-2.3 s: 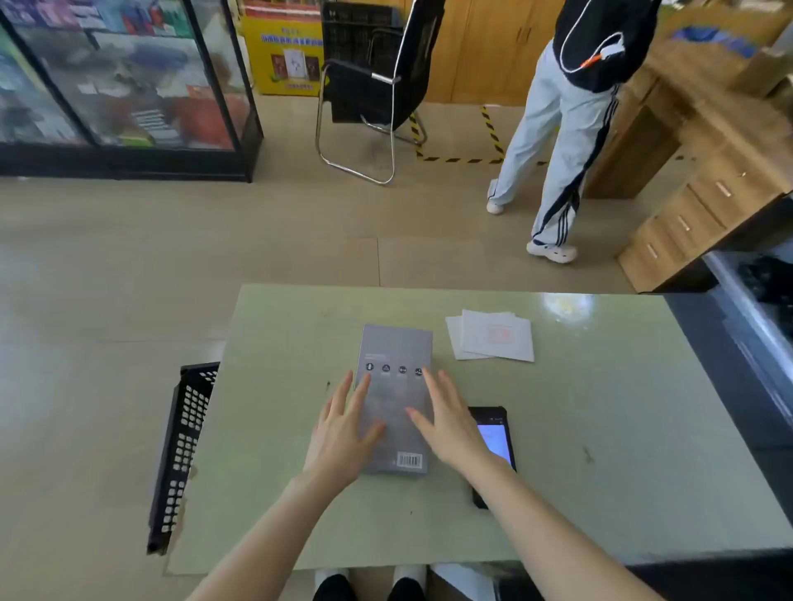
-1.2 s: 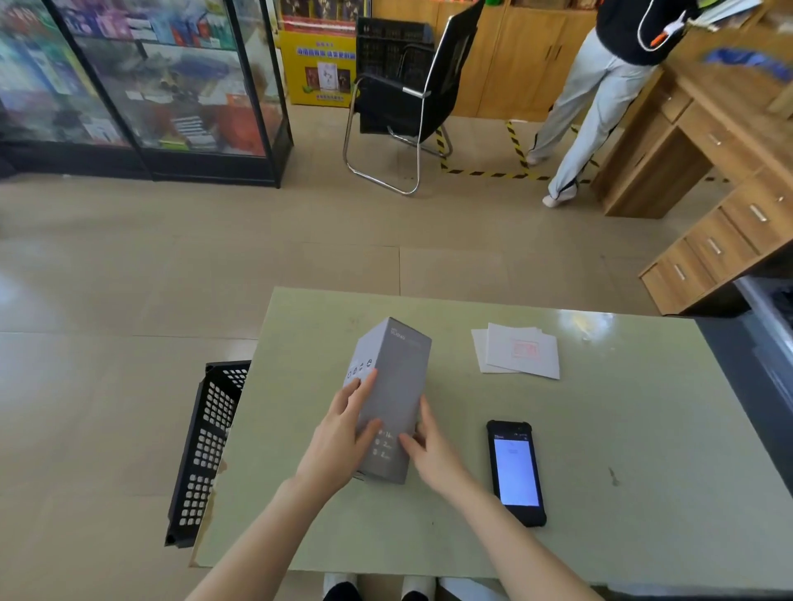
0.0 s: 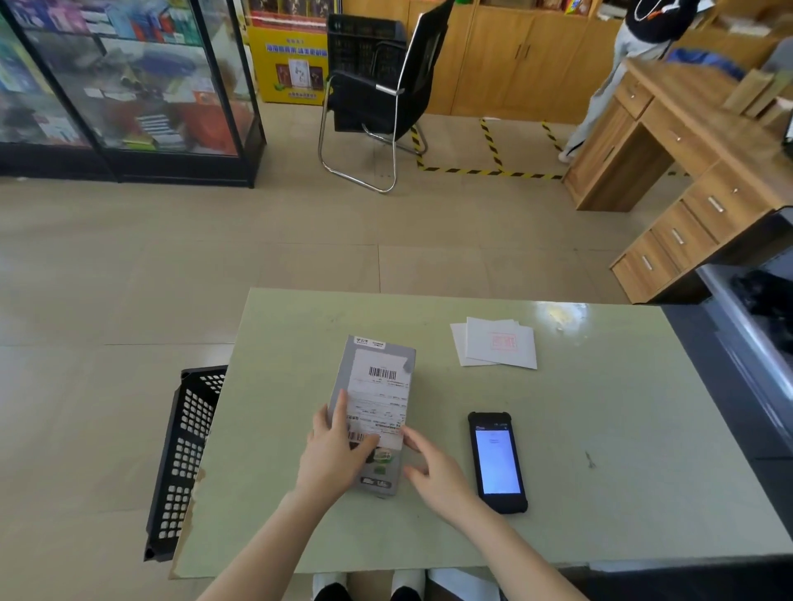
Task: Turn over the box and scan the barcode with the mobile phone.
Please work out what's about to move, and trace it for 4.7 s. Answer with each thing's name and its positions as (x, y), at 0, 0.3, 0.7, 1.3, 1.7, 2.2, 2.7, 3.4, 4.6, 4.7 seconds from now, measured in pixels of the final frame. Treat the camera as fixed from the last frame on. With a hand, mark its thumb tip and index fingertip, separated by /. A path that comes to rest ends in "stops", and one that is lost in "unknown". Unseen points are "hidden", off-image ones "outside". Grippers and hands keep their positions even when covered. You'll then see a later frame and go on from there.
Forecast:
gray cardboard box: (374, 413) (368, 412) (362, 414) (358, 413) (366, 406) (382, 388) (387, 406) (405, 417) (393, 417) (398, 417)
black mobile phone: (497, 462) (493, 459) (494, 460) (495, 459) (501, 435) (514, 435) (527, 454) (509, 472) (514, 460) (514, 460)
left hand: (376, 432)/(338, 388) (408, 458)/(358, 384) (344, 470)/(356, 387) (321, 468)/(333, 365) (325, 449)/(353, 362) (342, 427)/(377, 343) (333, 437)/(382, 350) (349, 397)/(416, 368) (371, 388)/(365, 349) (378, 372)/(374, 335)
right hand: (403, 466)/(397, 423) (464, 454)/(487, 422) (466, 460)/(512, 436) (471, 475)/(513, 458) (496, 462)/(515, 413) (516, 469)/(512, 397) (519, 481)/(532, 427) (497, 493)/(525, 455) (440, 417)/(455, 400) (453, 406)/(465, 392)

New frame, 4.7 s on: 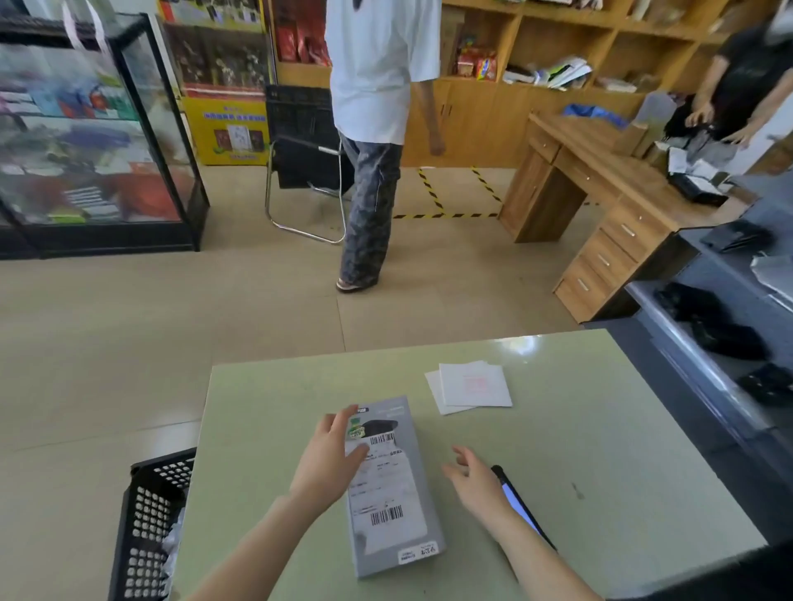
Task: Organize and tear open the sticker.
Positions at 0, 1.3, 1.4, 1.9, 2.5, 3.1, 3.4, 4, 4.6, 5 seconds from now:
gray cardboard box: (392, 486) (395, 418) stops
white sticker with red stamp: (475, 384) (471, 380) (469, 382) (469, 384) (472, 386) (519, 361) (531, 373) (529, 392) (530, 378) (528, 392)
left hand: (365, 441)/(356, 402) (452, 407)/(446, 385) (450, 406)/(445, 387) (444, 387)/(431, 359) (438, 380)/(437, 361) (484, 374)/(479, 355) (487, 400)/(488, 373) (488, 405)/(490, 374) stops
right hand: (443, 463)/(452, 444) (492, 390)/(503, 378) (493, 386)/(497, 379) (494, 384)/(497, 384) (480, 387)/(499, 361) (536, 362)/(534, 361) (563, 365)/(562, 366) (564, 393)/(561, 396) (564, 370)/(561, 372) (565, 393)/(562, 396)

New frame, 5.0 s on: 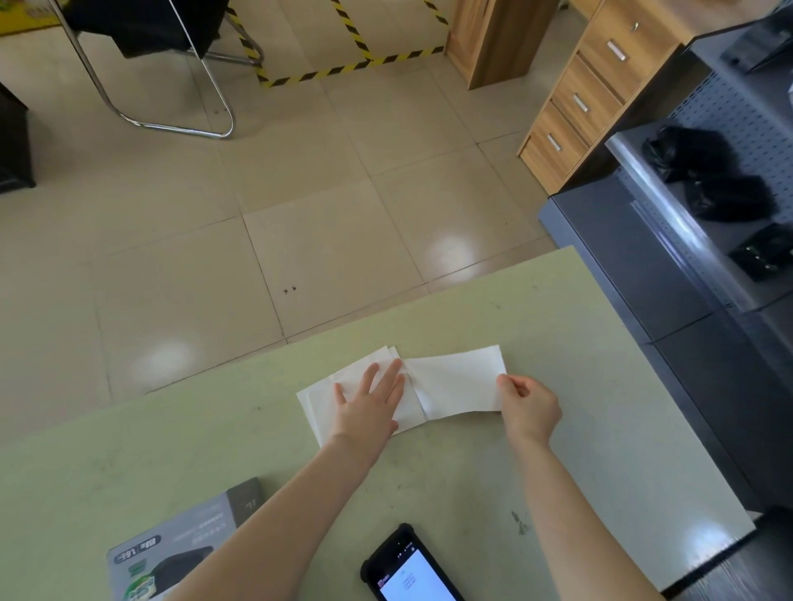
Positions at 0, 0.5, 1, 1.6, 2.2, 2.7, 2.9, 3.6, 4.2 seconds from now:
white sticker with red stamp: (456, 382) (496, 389) (447, 379) (200, 547) outside outside outside outside outside
left hand: (395, 420)/(398, 372) (405, 437)/(398, 372) (383, 404)/(376, 373) (155, 537)/(129, 493) outside outside outside outside outside
right hand: (507, 380)/(504, 383) (546, 385)/(543, 386) (495, 372)/(494, 374) (267, 597)/outside outside outside outside outside outside

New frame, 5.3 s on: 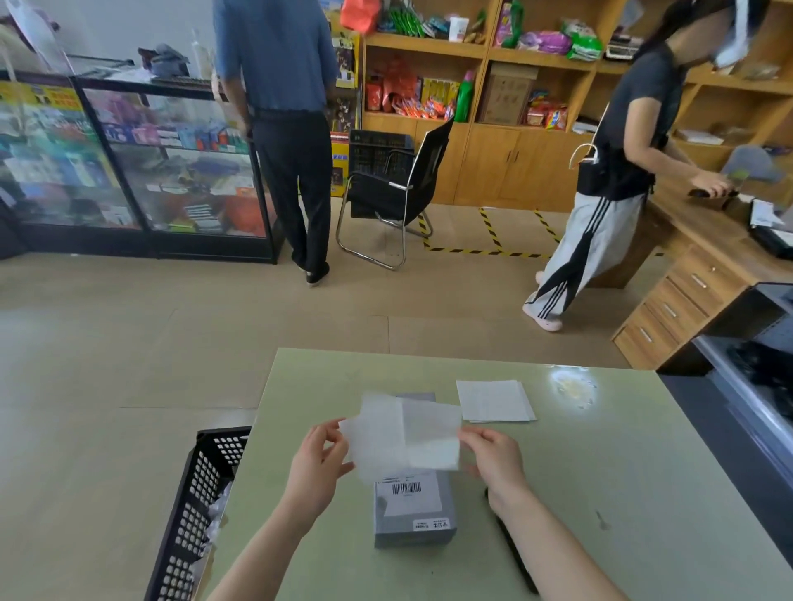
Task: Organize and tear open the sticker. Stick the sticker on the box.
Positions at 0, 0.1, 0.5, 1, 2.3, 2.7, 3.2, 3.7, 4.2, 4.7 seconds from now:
gray cardboard box: (413, 481) (413, 481) (413, 481) (413, 481) (409, 464) (443, 450) (423, 454) (431, 454) (423, 465) (422, 469)
white sticker with red stamp: (429, 435) (431, 433) (438, 420) (451, 389) (515, 423) (531, 419) (521, 427) (523, 420) (477, 413) (433, 423)
translucent sticker backing paper: (373, 441) (367, 441) (350, 435) (314, 460) (332, 494) stops
left hand: (341, 439)/(342, 452) (331, 441)/(331, 452) (304, 443)/(308, 452) (288, 454)/(291, 456) (459, 487)/(428, 424) (456, 467)/(434, 412) (472, 475)/(428, 414) (452, 468)/(423, 415) (406, 474)/(398, 429) (421, 417)/(408, 398)
right hand: (458, 434)/(455, 433) (463, 431)/(460, 431) (479, 406)/(477, 404) (487, 385)/(483, 387) (554, 437)/(549, 438) (563, 431)/(558, 432) (556, 437)/(551, 437) (548, 426)/(544, 427) (510, 416)/(505, 415) (445, 463)/(444, 457)

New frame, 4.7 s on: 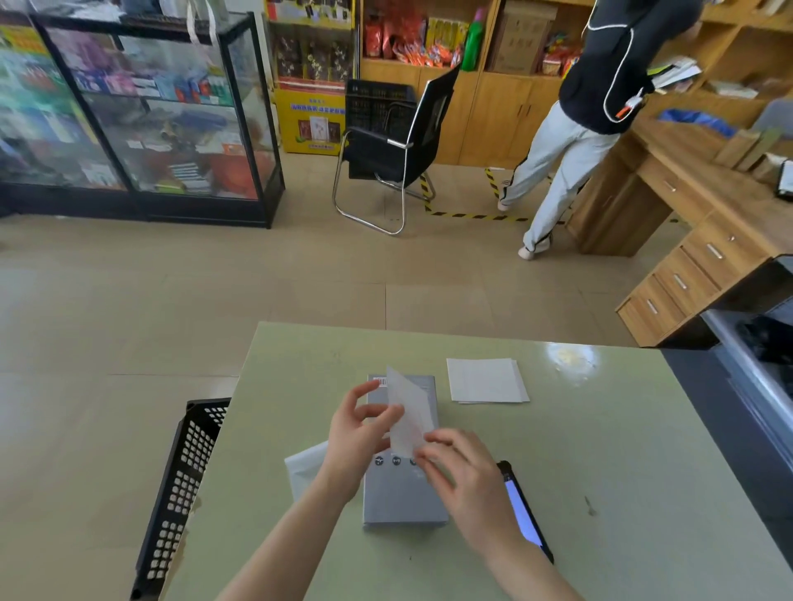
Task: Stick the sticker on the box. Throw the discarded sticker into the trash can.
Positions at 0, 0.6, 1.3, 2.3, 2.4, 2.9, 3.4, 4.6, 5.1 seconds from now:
white sticker with red stamp: (410, 415) (402, 432) (402, 441) (405, 440) (406, 439) (407, 443) (404, 438) stops
translucent sticker backing paper: (306, 471) (306, 471) (306, 471) (306, 471) (306, 471) (306, 471) (306, 471) (328, 488) (328, 454)
left hand: (398, 408)/(385, 386) (382, 428)/(373, 397) (374, 434)/(371, 403) (389, 437)/(371, 397) (388, 438)/(378, 396) (399, 433)/(400, 393) (391, 514)/(391, 465) (311, 460)/(317, 441) (316, 455)/(326, 438)
right hand: (422, 459)/(420, 453) (434, 429)/(434, 432) (427, 425)/(432, 439) (422, 429)/(437, 438) (419, 434)/(438, 437) (420, 422)/(420, 391) (418, 495)/(418, 464) (367, 469)/(366, 441) (327, 447)/(325, 431)

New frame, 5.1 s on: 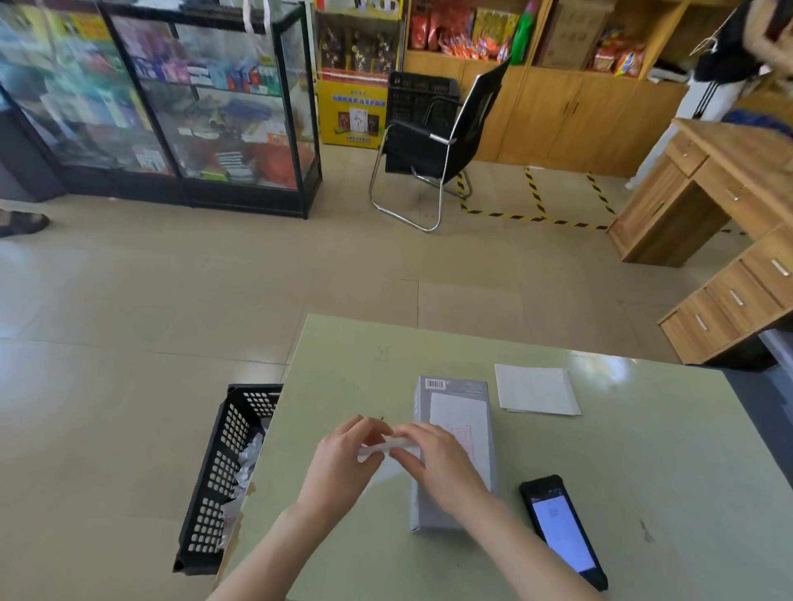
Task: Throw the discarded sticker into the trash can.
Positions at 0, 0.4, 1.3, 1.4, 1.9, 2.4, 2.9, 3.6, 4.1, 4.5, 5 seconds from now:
translucent sticker backing paper: (387, 454) (399, 461) (418, 457) (420, 458) (429, 458) (422, 447) (418, 452) (276, 455) (158, 441) (196, 434) (190, 435)
left hand: (379, 454)/(389, 438) (363, 438)/(378, 432) (406, 418)/(409, 418) (425, 438)/(411, 414) (396, 416)/(408, 427) (422, 452)/(408, 427) (414, 471)/(407, 424) (281, 466)/(282, 452) (160, 438)/(163, 445) (127, 465)/(128, 451) (151, 456)/(152, 439)
right hand: (391, 448)/(387, 431) (436, 439)/(410, 434) (426, 457)/(430, 457) (428, 453)/(441, 447) (460, 448)/(437, 447) (439, 452)/(432, 434) (411, 453)/(426, 449) (295, 454)/(291, 464) (169, 439)/(165, 443) (200, 434)/(209, 423) (200, 445)/(215, 427)

